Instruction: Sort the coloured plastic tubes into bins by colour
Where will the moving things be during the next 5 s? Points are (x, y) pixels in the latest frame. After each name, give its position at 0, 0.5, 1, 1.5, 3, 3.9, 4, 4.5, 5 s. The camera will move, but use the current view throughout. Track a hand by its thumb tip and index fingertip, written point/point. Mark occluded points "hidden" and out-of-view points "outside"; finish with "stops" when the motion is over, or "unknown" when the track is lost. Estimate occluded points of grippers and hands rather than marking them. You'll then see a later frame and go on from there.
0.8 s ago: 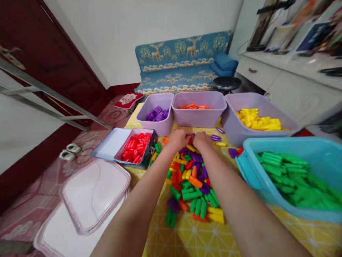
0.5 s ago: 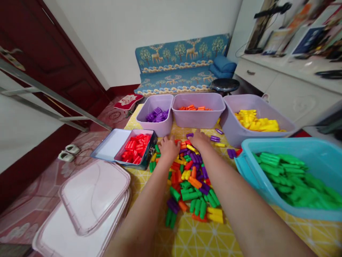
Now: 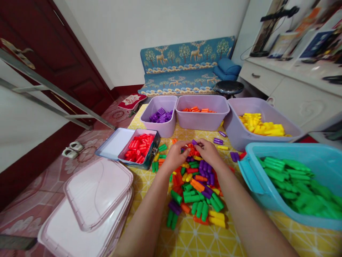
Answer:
orange plastic tube piece: (191, 149) (189, 153) (192, 151) (193, 151) (198, 157) (196, 152) (196, 151) (195, 148) (194, 148)
purple plastic tube piece: hidden hidden hidden hidden (201, 167) (191, 151) (187, 148) (160, 113) hidden
left hand: (189, 150)/(193, 142) (195, 160)/(193, 147) (188, 151)/(192, 151) (190, 152)/(193, 148) (187, 151)/(191, 148) (189, 153)/(188, 148) (187, 150)/(184, 144) (167, 119)/(152, 107) (185, 148)/(195, 138)
right hand: (195, 146)/(193, 144) (198, 153)/(197, 142) (196, 155)/(192, 147) (196, 154)/(193, 149) (206, 172)/(198, 155) (197, 150)/(196, 149) (196, 152)/(194, 150) stops

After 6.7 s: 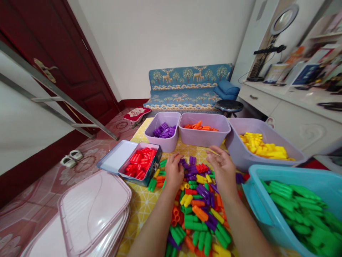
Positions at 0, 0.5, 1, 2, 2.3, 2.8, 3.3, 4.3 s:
red plastic tube piece: (202, 168) (201, 168) (200, 165) (148, 151) hidden hidden hidden hidden
left hand: (181, 165)/(185, 157) (185, 166)/(184, 160) (191, 163)/(190, 160) (151, 152)/(155, 149) (187, 163)/(190, 151) (185, 170)/(190, 166) (185, 171)/(185, 170) (175, 141)/(172, 134)
right hand: (210, 155)/(212, 146) (203, 170)/(201, 165) (207, 166)/(204, 161) (207, 166)/(207, 159) (206, 166)/(204, 160) (207, 165)/(203, 160) (206, 165)/(202, 162) (205, 166)/(200, 164)

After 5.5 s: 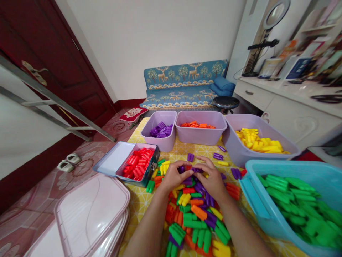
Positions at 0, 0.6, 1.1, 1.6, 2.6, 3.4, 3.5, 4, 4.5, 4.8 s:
bunch of purple tubes: (188, 169) (185, 162) (190, 167) (194, 167) (193, 165) (189, 163) (189, 163) (188, 162) (189, 161) (185, 155)
left hand: (194, 172)/(192, 165) (187, 162)/(188, 158) (193, 168)/(192, 170) (194, 171)/(192, 174) (192, 159)/(190, 156) (191, 164)/(189, 158) (190, 164)/(188, 158) (189, 164)/(187, 157) (189, 163)/(187, 157) (184, 157)/(181, 151)
right hand: (197, 171)/(193, 168) (202, 165)/(201, 159) (198, 169)/(195, 166) (204, 164)/(203, 163) (200, 165)/(202, 163) (208, 158)/(212, 154) (211, 155)/(212, 157) (210, 154)/(216, 148) (198, 160)/(197, 161) (197, 165)/(195, 165)

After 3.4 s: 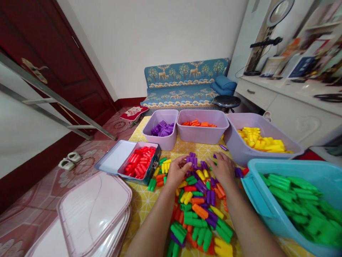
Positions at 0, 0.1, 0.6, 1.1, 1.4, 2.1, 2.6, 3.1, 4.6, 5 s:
bunch of purple tubes: (191, 162) (191, 161) (190, 161) (191, 160) (187, 154) (163, 127) hidden hidden hidden hidden
left hand: (193, 163)/(191, 156) (192, 163)/(190, 156) (191, 162)/(189, 156) (191, 161)/(189, 156) (186, 156)/(183, 150) (169, 137)/(175, 143) (186, 168)/(190, 160) (196, 170)/(197, 162) (190, 161)/(191, 167) (191, 162)/(192, 167)
right hand: (209, 157)/(214, 153) (213, 154)/(214, 156) (212, 153)/(217, 147) (200, 159)/(199, 160) (199, 164)/(197, 163) (199, 163)/(197, 163) (195, 172)/(194, 160) (199, 169)/(195, 165) (202, 170)/(203, 175) (203, 163)/(203, 166)

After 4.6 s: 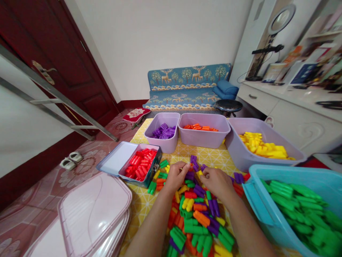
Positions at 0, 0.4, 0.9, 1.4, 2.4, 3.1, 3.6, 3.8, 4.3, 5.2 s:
yellow plastic tube piece: (200, 173) (201, 167) (193, 175) (208, 162) (241, 133) hidden hidden hidden hidden hidden
purple plastic tube piece: hidden hidden hidden (204, 169) (191, 169) (169, 138) hidden hidden hidden hidden
left hand: (190, 164)/(192, 171) (191, 165)/(193, 171) (193, 168)/(194, 168) (193, 168)/(195, 168) (194, 173)/(195, 165) (171, 145)/(167, 136) (193, 161)/(192, 153) (201, 171)/(198, 160) stops
right hand: (202, 174)/(204, 179) (203, 167)/(204, 170) (196, 174)/(196, 179) (237, 149)/(238, 143) (197, 170)/(198, 165) (197, 170)/(196, 167) (200, 166)/(198, 163) (202, 165)/(201, 162) (206, 164)/(205, 165) (200, 168)/(200, 165)

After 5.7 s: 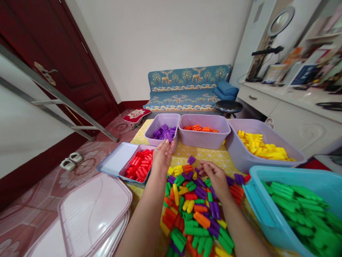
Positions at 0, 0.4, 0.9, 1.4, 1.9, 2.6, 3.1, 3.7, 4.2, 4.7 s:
yellow plastic tube piece: (178, 170) (178, 170) (178, 170) (182, 162) (195, 166) (241, 139) hidden hidden hidden hidden
left hand: (168, 140)/(168, 138) (160, 139)/(165, 140) (177, 166)/(180, 160) (184, 167)/(184, 166) (196, 171)/(199, 166) (187, 161)/(189, 167) (190, 169)/(189, 154) (192, 173)/(197, 165) (194, 174)/(198, 168) (194, 167)/(194, 163)
right hand: (204, 165)/(200, 163) (205, 164)/(199, 164) (203, 165)/(199, 164) (201, 166)/(198, 165) (198, 169)/(197, 165) (232, 153)/(227, 148) (198, 171)/(196, 159) (196, 175)/(190, 167) (196, 179)/(187, 170) (196, 173)/(191, 168)

